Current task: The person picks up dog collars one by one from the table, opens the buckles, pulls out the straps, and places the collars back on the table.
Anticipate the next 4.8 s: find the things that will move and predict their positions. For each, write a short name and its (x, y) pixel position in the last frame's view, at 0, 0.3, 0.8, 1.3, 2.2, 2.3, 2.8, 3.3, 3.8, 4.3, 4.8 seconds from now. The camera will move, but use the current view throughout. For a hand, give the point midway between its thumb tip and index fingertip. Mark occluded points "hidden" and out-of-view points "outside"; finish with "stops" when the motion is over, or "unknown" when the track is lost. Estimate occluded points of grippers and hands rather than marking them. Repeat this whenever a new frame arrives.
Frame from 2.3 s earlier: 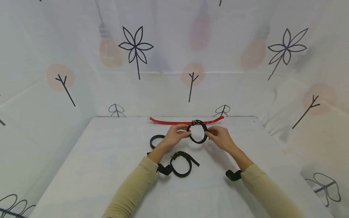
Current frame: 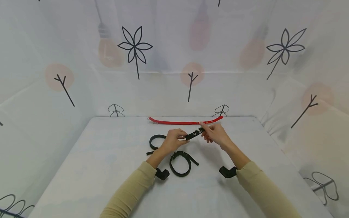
black dog collar: (195, 133) (195, 134) (192, 133) (189, 131) (186, 128) (185, 129) (183, 133) (181, 135) (178, 135) (177, 133) (175, 130)
left hand: (194, 140) (194, 141) (190, 131) (187, 132) (185, 133) (185, 132) (190, 130) (190, 128) (187, 127) (184, 126) (182, 122)
right hand: (206, 131) (206, 131) (204, 135) (202, 131) (199, 127) (199, 126) (194, 128) (192, 130) (188, 129) (187, 127) (188, 123)

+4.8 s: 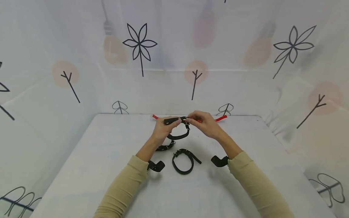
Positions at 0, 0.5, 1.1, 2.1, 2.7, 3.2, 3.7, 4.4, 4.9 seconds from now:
right hand: (191, 121) (190, 122) (192, 120) (191, 120) (190, 120) (192, 118) (191, 118) (198, 110) (199, 107)

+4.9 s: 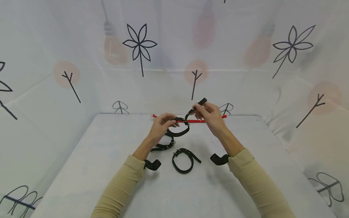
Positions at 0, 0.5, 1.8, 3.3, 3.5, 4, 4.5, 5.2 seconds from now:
black dog collar: (178, 126) (178, 128) (179, 132) (181, 133) (180, 131) (177, 127) stops
left hand: (181, 119) (188, 124) (188, 127) (191, 129) (187, 127) (182, 121) stops
right hand: (199, 107) (191, 114) (188, 120) (186, 117) (188, 116) (188, 125) (188, 123) (191, 123)

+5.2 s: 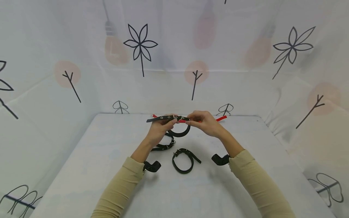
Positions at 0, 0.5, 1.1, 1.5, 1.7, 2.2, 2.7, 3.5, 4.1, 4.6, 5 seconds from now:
black dog collar: (178, 126) (178, 126) (178, 127) (180, 129) (180, 129) (180, 130) (179, 129) (178, 132) (180, 139) (181, 132) (182, 127)
left hand: (181, 119) (180, 119) (179, 119) (181, 122) (181, 121) (182, 123) (179, 121) (180, 123) (163, 117) (156, 118) (151, 118)
right hand: (191, 123) (193, 123) (192, 125) (190, 125) (191, 125) (188, 125) (190, 125) (191, 125) (206, 121) (215, 116) (218, 116)

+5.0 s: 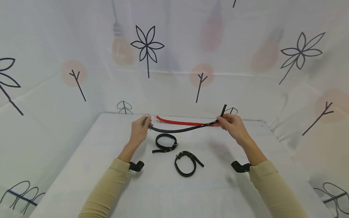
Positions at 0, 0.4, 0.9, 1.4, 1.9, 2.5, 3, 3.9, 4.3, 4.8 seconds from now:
black dog collar: (187, 130) (190, 126) (191, 120) (193, 119) (193, 126) (192, 128) (193, 127) (193, 128) (197, 129) (197, 129)
left hand: (156, 120) (154, 119) (155, 119) (158, 118) (161, 122) (161, 123) (161, 122) (155, 125) (159, 133) (163, 142)
right hand: (223, 119) (226, 118) (229, 118) (229, 120) (226, 125) (225, 125) (226, 127) (229, 129) (220, 135) (205, 139)

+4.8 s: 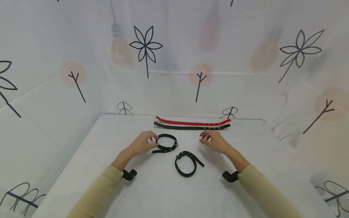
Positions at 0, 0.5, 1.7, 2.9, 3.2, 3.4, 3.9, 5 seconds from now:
black dog collar: (166, 143) (166, 143) (167, 143) (169, 137) (170, 136) (170, 135) (171, 135) (171, 139)
left hand: (163, 142) (166, 147) (168, 150) (169, 135) (169, 132) (170, 132) (173, 131) (181, 132)
right hand: (205, 139) (191, 144) (180, 148) (181, 137) (182, 134) (183, 132) (183, 131) (182, 135)

